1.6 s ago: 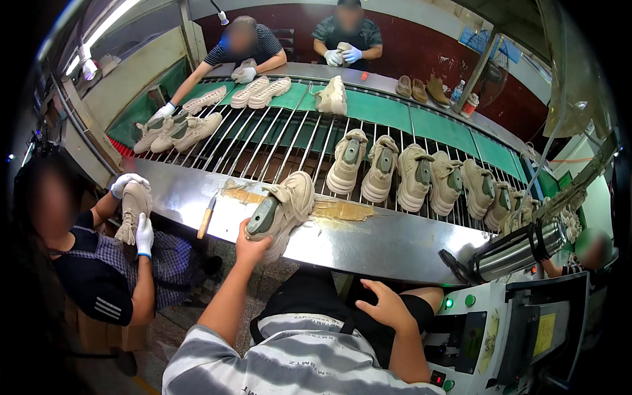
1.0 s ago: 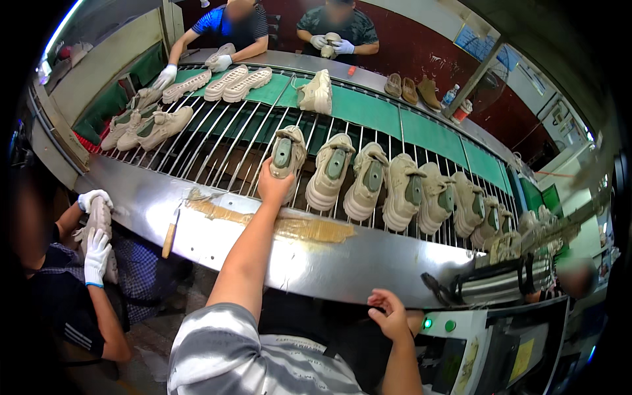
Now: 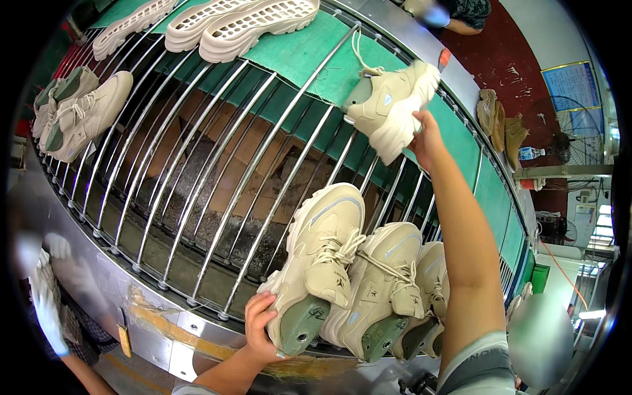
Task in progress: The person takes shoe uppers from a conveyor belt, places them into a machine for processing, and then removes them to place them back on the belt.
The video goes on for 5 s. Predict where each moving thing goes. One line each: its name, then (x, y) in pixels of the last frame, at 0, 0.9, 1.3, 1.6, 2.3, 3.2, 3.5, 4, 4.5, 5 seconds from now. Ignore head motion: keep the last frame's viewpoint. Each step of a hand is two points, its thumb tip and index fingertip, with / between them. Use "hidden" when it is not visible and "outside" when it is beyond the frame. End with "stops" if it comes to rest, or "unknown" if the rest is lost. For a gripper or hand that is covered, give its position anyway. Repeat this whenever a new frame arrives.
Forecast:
beige sneaker on green last: (316, 267) (317, 279) (334, 311) (369, 348) stops
beige sneaker on green last: (392, 107) (453, 265) outside outside outside outside outside outside hidden hidden
left hand: (305, 336)/(273, 310) (298, 326)/(274, 299) (298, 312)/(276, 279) (310, 340)/(306, 335) (377, 362)/(376, 359) (375, 363)/(374, 361) outside outside outside outside
right hand: (415, 111)/(403, 116) (483, 250)/(448, 225) outside outside outside outside outside outside outside outside

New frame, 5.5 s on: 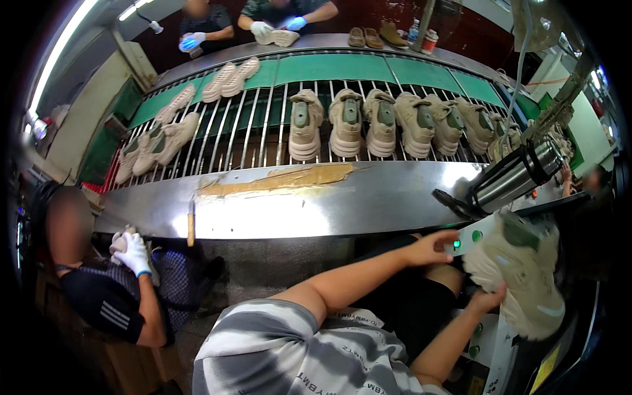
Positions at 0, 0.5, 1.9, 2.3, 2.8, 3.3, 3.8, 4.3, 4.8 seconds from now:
beige sneaker on green last: (515, 275) (258, 210) (275, 123) (272, 120) (284, 122) stops
left hand: (450, 258)/(456, 238) (242, 227)/(231, 219) (265, 132)/(253, 132) (268, 138)/(249, 138) (356, 145)/(355, 143) (414, 199)/(411, 198) (415, 200)/(412, 199) (403, 171)/(401, 170) (365, 81)/(362, 83)
right hand: (500, 283)/(505, 269) (365, 249)/(363, 235) (410, 235)/(406, 236) (412, 232)/(404, 230) (404, 239)/(399, 240) (402, 239)/(399, 240) (401, 241)/(397, 240) (416, 240)/(414, 240) (399, 221)/(399, 220)

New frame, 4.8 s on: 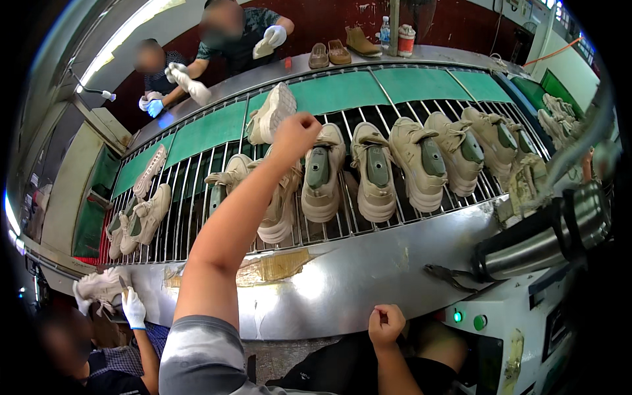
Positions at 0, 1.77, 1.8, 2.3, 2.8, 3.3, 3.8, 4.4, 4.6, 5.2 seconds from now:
beige sneaker on green last: (272, 114) (285, 111) (271, 122) (326, 373) outside outside outside outside outside (551, 356)
left hand: (315, 127)/(314, 129) (254, 158)/(253, 120) (240, 168)/(237, 128) (238, 391)/(306, 370) outside outside outside outside (419, 390)/(420, 389) (433, 344)/(431, 347)
right hand: (378, 309)/(379, 309) (368, 301)/(367, 301) (367, 300)/(366, 301) (348, 386)/(322, 343) outside outside outside outside outside (560, 372)/(561, 361)

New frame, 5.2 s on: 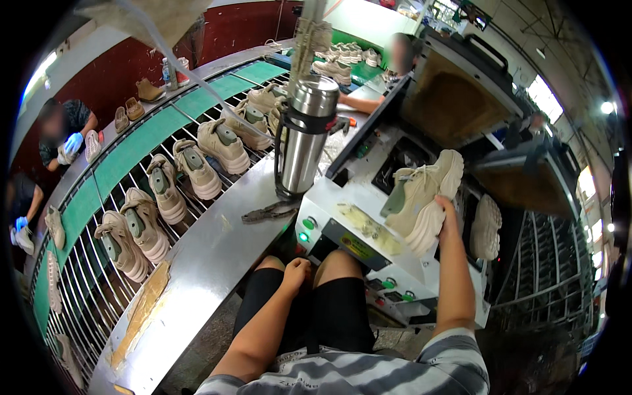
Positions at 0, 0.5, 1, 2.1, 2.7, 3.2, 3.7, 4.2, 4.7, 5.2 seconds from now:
beige sneaker on green last: (486, 227) (486, 227) (486, 227) (483, 221) (495, 250) (326, 251) (138, 340) (118, 274) (127, 242) (127, 242)
beige sneaker on green last: (425, 200) (419, 167) (404, 158) (405, 157) hidden hidden hidden hidden hidden hidden
beige sneaker on green last: hidden (88, 302) (88, 302) (88, 302) (88, 302) (88, 302) (88, 302) (88, 302) (88, 302) (98, 272)
left hand: (307, 261)/(308, 265) (306, 253)/(308, 253) (308, 258)/(302, 244) (307, 246)/(305, 239) (314, 273)/(312, 268) (265, 337)/(260, 285) (158, 367)/(139, 365) (122, 285)/(107, 288) (102, 295)/(84, 302) (96, 290)/(91, 287)
right hand: (437, 197)/(433, 193) (412, 152)/(416, 158) (394, 168)/(411, 154) (484, 218)/(490, 219) (482, 266)/(488, 266) (335, 290)/(323, 264) (250, 310)/(247, 316) (298, 284)/(297, 286) (319, 274)/(318, 272) (339, 280)/(338, 275)

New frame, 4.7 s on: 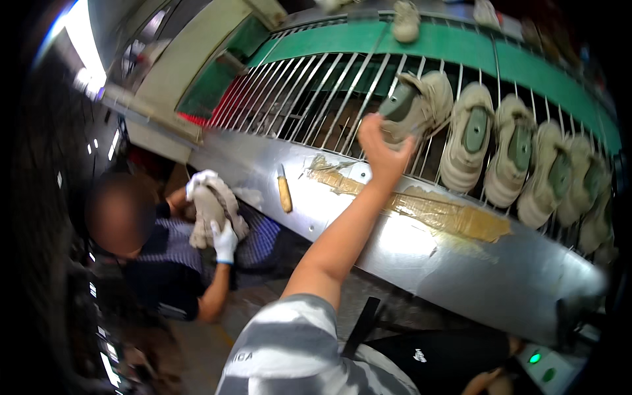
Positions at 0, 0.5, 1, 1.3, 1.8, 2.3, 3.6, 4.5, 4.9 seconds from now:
beige sneaker on green last: (417, 107) (423, 113) (418, 116) (444, 135) (415, 147) outside hidden hidden hidden
left hand: (409, 137)/(379, 114) (402, 121)/(396, 110) (380, 121)/(386, 117) (421, 115)/(414, 109) (377, 159)/(394, 150) outside/(501, 384) outside (554, 312)/(549, 307) (550, 313)/(543, 308)
right hand: (492, 369)/(494, 367) (481, 384)/(485, 380) (489, 369)/(496, 364) (472, 360)/(476, 359) (466, 389)/(475, 385) outside unknown

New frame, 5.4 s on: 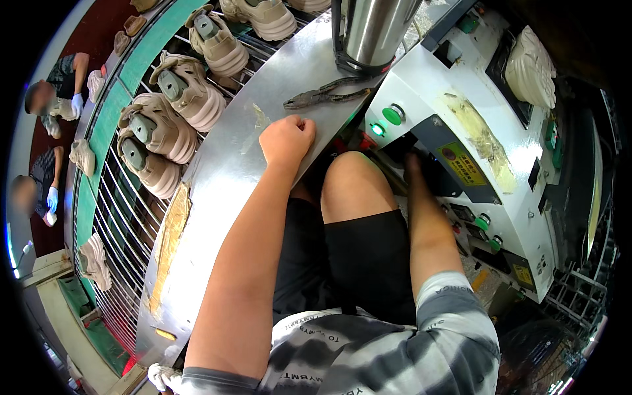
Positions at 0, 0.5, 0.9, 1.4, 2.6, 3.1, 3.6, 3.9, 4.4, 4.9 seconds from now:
beige sneaker on green last: (531, 69) (531, 69) (531, 69) hidden (527, 66) (555, 75) (384, 139) (156, 270) (159, 244) (154, 216)
left hand: (306, 122)/(299, 130) (303, 124)/(297, 132) (302, 124)/(296, 132) (295, 125)/(287, 136) (288, 165)/(289, 171) (293, 157)/(293, 161) (278, 260)/(277, 208) (173, 308)/(158, 291) (186, 267)/(155, 264) (164, 230)/(143, 228)
right hand: (411, 151)/(410, 151) (406, 150)/(407, 147) (406, 150)/(413, 144) (408, 155)/(404, 153) (530, 54)/(548, 65) (540, 80)/(562, 101) (397, 170)/(376, 146) outside unknown

